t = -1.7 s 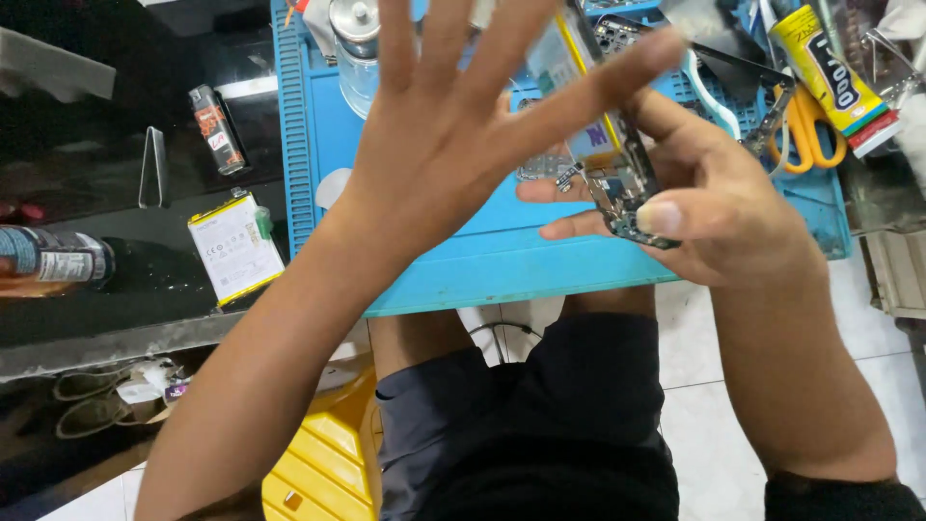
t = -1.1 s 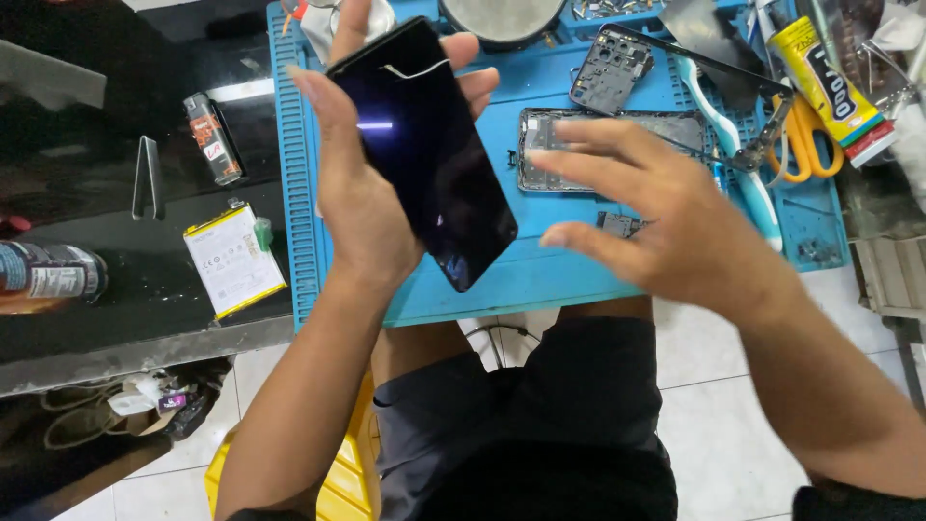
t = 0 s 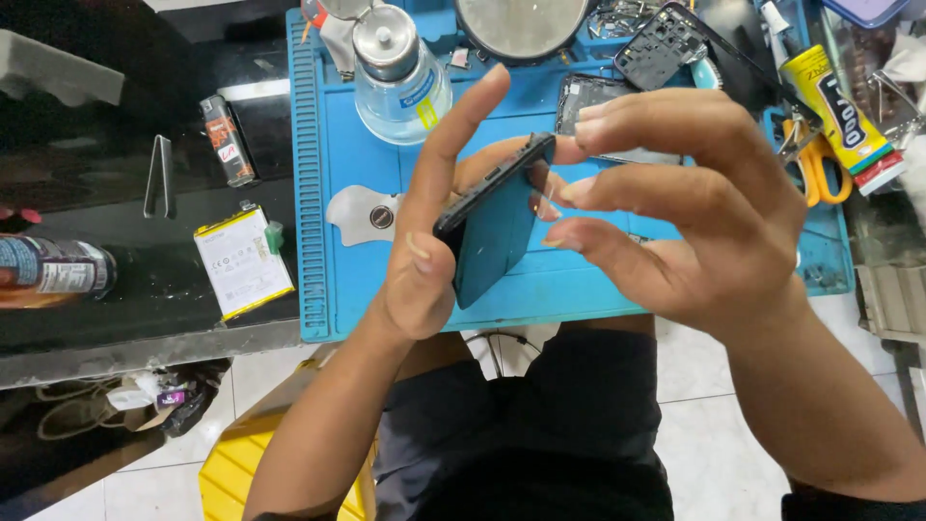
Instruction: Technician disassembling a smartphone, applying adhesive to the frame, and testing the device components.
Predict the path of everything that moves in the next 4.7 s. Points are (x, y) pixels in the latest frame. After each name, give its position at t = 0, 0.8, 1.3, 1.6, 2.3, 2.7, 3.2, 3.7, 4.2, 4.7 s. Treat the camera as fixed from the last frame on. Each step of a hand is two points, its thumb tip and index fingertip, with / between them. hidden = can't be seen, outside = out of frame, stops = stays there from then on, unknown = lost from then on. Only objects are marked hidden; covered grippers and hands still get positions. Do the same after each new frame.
smartphone chassis with battery: (488, 210) (486, 225) (482, 231) (477, 205) (510, 215) (534, 205) (535, 204) (554, 198) (601, 190) (544, 223)
copper-backed display panel: (495, 224) (491, 242) (488, 249) (483, 240) (525, 214) (566, 204) (571, 203) (598, 196) (583, 206) (570, 214)
left hand: (427, 254)/(496, 82) (420, 264)/(520, 99) (420, 247)/(494, 88) (422, 234)/(472, 66) (507, 137)/(502, 46) (582, 175)/(520, 45) (583, 165)/(535, 40) (508, 104)/(530, 39) (375, 121)/(491, 57) (585, 232)/(502, 67)
right hand: (562, 237)/(585, 189) (547, 203)/(541, 211) (539, 198)/(537, 201) (524, 183)/(529, 183) (526, 312)/(543, 157) (581, 296)/(542, 149) (587, 296)/(531, 154) (616, 283)/(539, 182) (689, 280)/(561, 180) (608, 306)/(580, 161)

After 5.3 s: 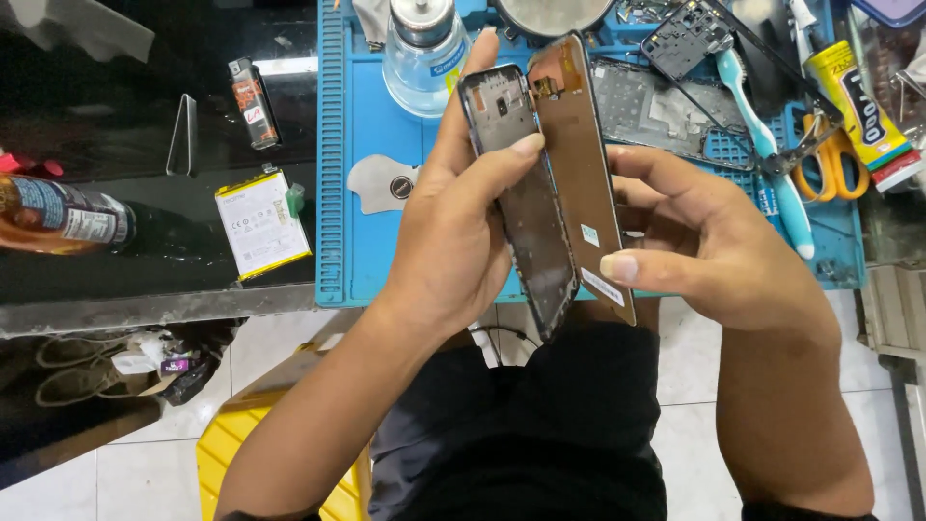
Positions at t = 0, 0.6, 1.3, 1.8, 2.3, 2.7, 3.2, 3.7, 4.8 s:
smartphone chassis with battery: (521, 203) (531, 209) (537, 209) (536, 209) (530, 206) (459, 197) (396, 236) (402, 247) (531, 260)
copper-backed display panel: (582, 177) (581, 180) (583, 173) (583, 165) (585, 163) (695, 118) (756, 72) (739, 67) (768, 100)
thin white antenna cable: hidden hidden hidden hidden hidden (492, 73) (416, 126) (414, 127) (569, 167)
left hand: (531, 141)/(487, 38) (531, 174)/(502, 63) (533, 174)/(497, 61) (526, 166)/(493, 65) (521, 171)/(486, 66) (446, 160)/(410, 64) (362, 206)/(347, 111) (367, 224)/(350, 129) (509, 231)/(514, 175)
right hand: (613, 265)/(584, 162) (599, 223)/(587, 147) (601, 223)/(601, 143) (600, 220)/(604, 136) (604, 219)/(608, 128) (714, 152)/(719, 83) (776, 51)/(776, 13) (760, 57)/(774, 21) (611, 211)/(602, 132)

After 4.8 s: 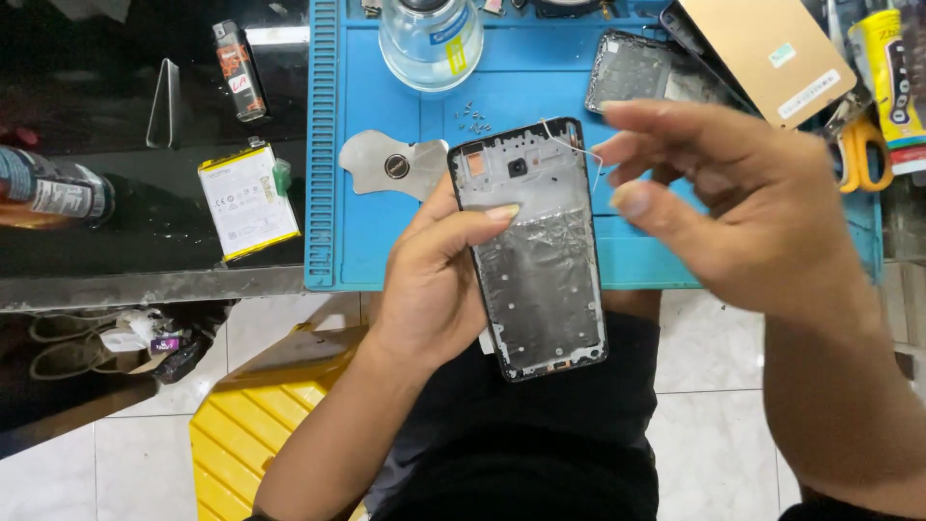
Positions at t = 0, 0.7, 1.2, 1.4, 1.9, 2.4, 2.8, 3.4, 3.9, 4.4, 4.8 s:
smartphone chassis with battery: (531, 249) (530, 232) (555, 196) (566, 228) (544, 254) (571, 304) (604, 277) (599, 267) (593, 267) (594, 274) (509, 244)
thin white antenna cable: (576, 149) (606, 151) (630, 152) (627, 186) (591, 196) (579, 246) (577, 243) (568, 232) (569, 233) (564, 234) (551, 191)
left hand: (508, 217)/(516, 156) (514, 171)/(514, 121) (625, 245)/(653, 225) (657, 307)/(621, 329) (580, 252)/(650, 228) (620, 306)/(620, 294) (620, 274)/(629, 235) (608, 263)/(616, 205) (603, 266)/(614, 201) (594, 270)/(610, 206) (557, 233)/(550, 197)
right hand: (619, 198)/(613, 111) (660, 192)/(657, 122) (722, 254)/(672, 230) (697, 307)/(625, 242) (633, 282)/(591, 268) (670, 291)/(610, 283) (649, 236)/(681, 226) (620, 219)/(636, 214) (616, 222)/(631, 212) (640, 233)/(669, 203) (688, 202)/(695, 187)

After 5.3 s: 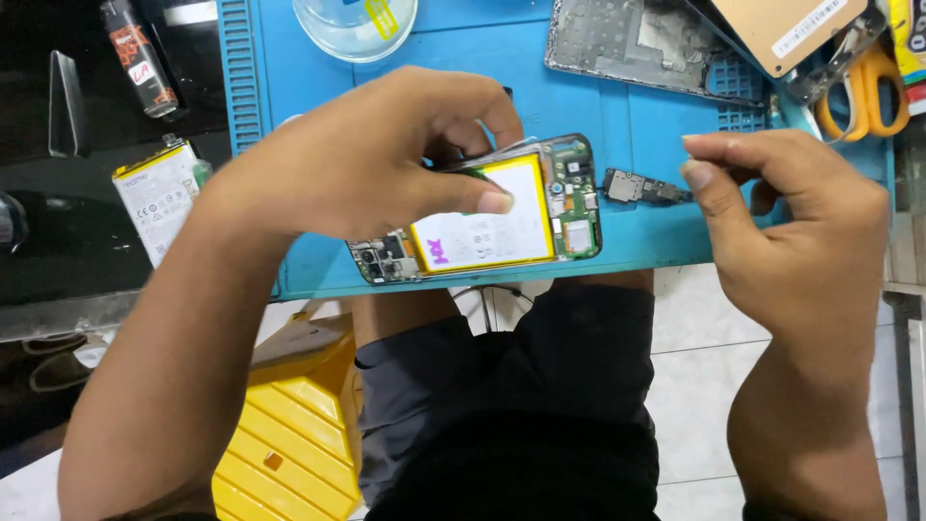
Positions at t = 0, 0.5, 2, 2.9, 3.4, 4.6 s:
smartphone chassis with battery: (475, 214) (414, 212) (453, 183) (476, 200) (477, 202) (501, 219)
small black rubber gasket: (509, 93) (509, 93) (581, 162) (612, 178) (579, 255) hidden
thin white antenna cable: (499, 151) (422, 155) (470, 111) (504, 126) (505, 137) hidden
left hand: (507, 200)/(506, 155) (427, 201)/(453, 161) (506, 152)/(534, 103) (483, 256)/(540, 120) (487, 257)/(539, 132) (514, 293)/(571, 117)
right hand: (697, 159)/(695, 146) (514, 107)/(505, 64) (596, 164)/(586, 144) (612, 191)/(602, 150) (580, 271)/(572, 189) (684, 174)/(640, 135)

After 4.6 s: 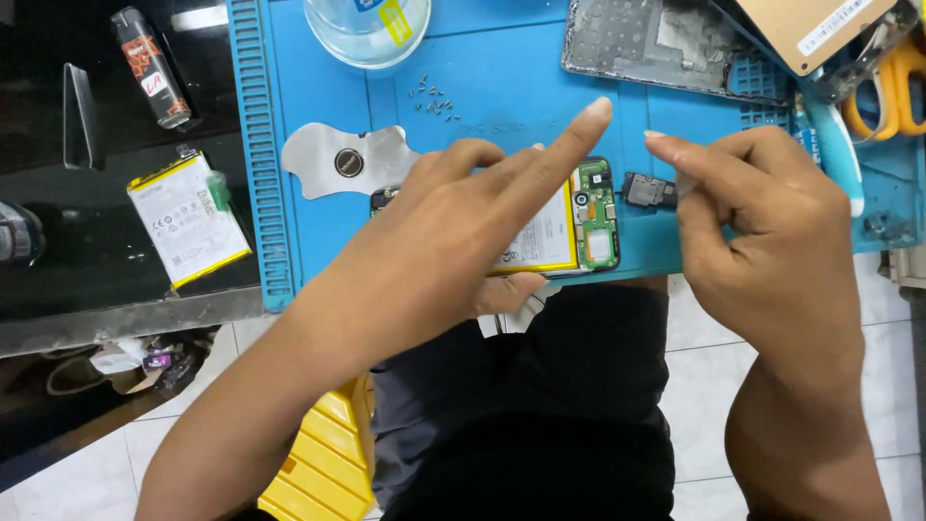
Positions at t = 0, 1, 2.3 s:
small black rubber gasket: hidden (576, 332) (603, 307)
left hand: (527, 298)/(588, 121) (539, 162)/(568, 73) (503, 112)/outside
right hand: (702, 175)/(656, 136) (581, 345)/(609, 208) (610, 315)/(595, 206)

